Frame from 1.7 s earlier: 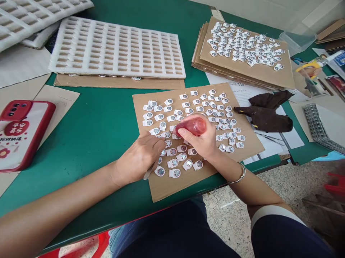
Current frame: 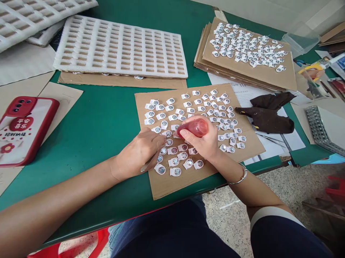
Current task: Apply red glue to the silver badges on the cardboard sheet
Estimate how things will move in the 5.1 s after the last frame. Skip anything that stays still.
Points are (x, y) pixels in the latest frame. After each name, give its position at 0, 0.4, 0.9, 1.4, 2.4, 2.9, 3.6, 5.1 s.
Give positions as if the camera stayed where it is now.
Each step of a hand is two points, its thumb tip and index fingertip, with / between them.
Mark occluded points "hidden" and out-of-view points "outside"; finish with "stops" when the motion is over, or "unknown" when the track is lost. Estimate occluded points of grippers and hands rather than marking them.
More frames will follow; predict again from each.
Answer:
red glue squeeze bottle: (193, 128) (192, 129) (191, 130) (190, 130) (201, 122) (220, 104) (212, 110) (196, 119)
metal tweezers: (153, 158) (151, 153) (147, 147) (147, 146) (146, 144) (164, 151) (169, 159) (175, 165)
left hand: (162, 147)/(169, 147) (163, 145)/(168, 146) (160, 142)/(166, 143) (159, 142)/(165, 142) (160, 142)/(164, 141) (175, 144)/(181, 144) (176, 148)/(179, 150) (180, 151)/(179, 151)
right hand: (182, 132)/(187, 124) (181, 133)/(186, 124) (179, 134)/(184, 125) (179, 135)/(183, 125) (196, 121)/(196, 117) (223, 93)/(212, 96) (205, 105)/(206, 106) (183, 122)/(191, 117)

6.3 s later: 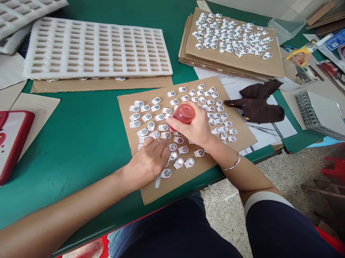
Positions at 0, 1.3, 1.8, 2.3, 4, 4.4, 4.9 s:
red glue squeeze bottle: (183, 115) (192, 125) (190, 126) (190, 128) (190, 118) (190, 119) (188, 120)
metal tweezers: (162, 168) (153, 161) (152, 162) (152, 162) (145, 145) stops
left hand: (166, 151)/(166, 151) (157, 151)/(165, 150) (158, 151)/(166, 151) (157, 151)/(166, 150) (160, 142)/(163, 141) stops
right hand: (167, 121)/(178, 114) (180, 127)/(186, 121) (179, 129)/(185, 121) (177, 132)/(184, 123) (180, 117)/(183, 115) (178, 118)/(184, 116) (177, 122)/(182, 116)

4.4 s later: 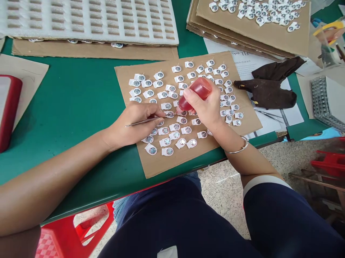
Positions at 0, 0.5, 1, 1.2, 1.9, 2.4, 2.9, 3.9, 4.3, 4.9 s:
red glue squeeze bottle: (196, 94) (194, 95) (194, 97) (193, 97) (192, 98) (190, 99) (202, 90) (176, 41) (166, 61) (146, 81)
metal tweezers: (145, 121) (144, 121) (144, 121) (145, 121) (144, 120) (144, 120) (146, 120) (118, 126) (124, 133) (139, 144)
left hand: (162, 121)/(165, 119) (162, 120)/(165, 119) (162, 121)/(165, 119) (161, 121)/(165, 118) (161, 121)/(166, 117) (162, 120)/(166, 118) (162, 121)/(165, 117) (133, 119)/(138, 117) (135, 124)/(140, 121) (139, 127)/(141, 130)
right hand: (184, 92)/(189, 92) (182, 96)/(187, 92) (180, 98)/(187, 93) (179, 98)/(187, 93) (177, 101)/(185, 96) (176, 102)/(184, 96) (195, 85)/(194, 85) (170, 7)/(170, 43) (157, 41)/(162, 59) (127, 83)/(142, 80)

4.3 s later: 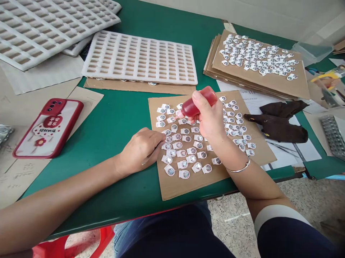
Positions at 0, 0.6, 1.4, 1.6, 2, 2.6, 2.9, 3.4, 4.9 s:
red glue squeeze bottle: (198, 102) (181, 114) (179, 117) (179, 117) (179, 117) (180, 115) (181, 114) (182, 116) (189, 120)
metal tweezers: (154, 150) (163, 162) (164, 163) (165, 163) (164, 162) (164, 162) (164, 162) (163, 161) (156, 156)
left hand: (163, 144)/(167, 141) (165, 147)/(165, 149) stops
right hand: (196, 92)/(194, 100) (168, 114)/(177, 112) (166, 120)/(175, 115) (166, 119)/(175, 114) (166, 119)/(175, 114) (167, 117)/(177, 113) (168, 117)/(178, 112) (167, 120)/(178, 112) (176, 122)/(184, 116)

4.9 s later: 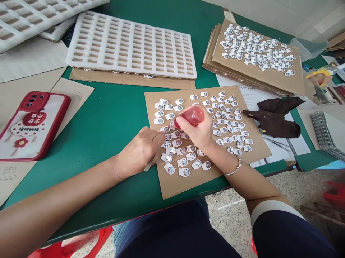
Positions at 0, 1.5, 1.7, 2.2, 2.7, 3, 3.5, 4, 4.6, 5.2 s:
red glue squeeze bottle: (190, 117) (189, 119) (193, 119) (189, 120) (189, 120) (188, 120) (186, 122) (186, 122) (185, 123) (221, 93)
metal tweezers: (155, 156) (149, 145) (149, 145) (148, 145) (147, 142) (145, 140) (144, 136) (143, 136) (143, 136) (147, 131)
left hand: (157, 146)/(163, 148) (162, 139)/(165, 139) (162, 139)/(166, 139) (161, 139)/(166, 140) (160, 138)/(164, 138) (159, 137)/(163, 135) (159, 136)/(163, 133) (160, 135)/(163, 132) (160, 134)/(164, 132) (165, 129)/(165, 126)
right hand: (176, 119)/(185, 113) (176, 122)/(185, 115) (180, 120)/(188, 115) (177, 122)/(186, 115) (176, 123)/(185, 115) (176, 123)/(184, 115) (174, 125)/(182, 117) (174, 125)/(182, 116) (173, 125)/(181, 117) (226, 80)/(214, 91)

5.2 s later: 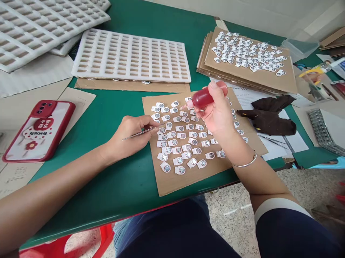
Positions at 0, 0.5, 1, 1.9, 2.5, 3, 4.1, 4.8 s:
red glue squeeze bottle: (208, 95) (237, 96) (235, 92) (211, 106) (198, 114) (197, 114) (197, 114) (199, 112)
metal tweezers: (143, 132) (131, 115) (168, 136) (172, 150) (179, 155) stops
left hand: (160, 130)/(160, 128) (156, 114)/(152, 112) (181, 132)/(182, 131) (179, 139)/(180, 143) stops
right hand: (211, 84)/(203, 93) (254, 80)/(229, 95) (256, 73)/(229, 92) (208, 99)/(206, 103) (187, 114)/(194, 111) (185, 116)/(193, 111) (186, 115)/(193, 110) (187, 114)/(196, 109)

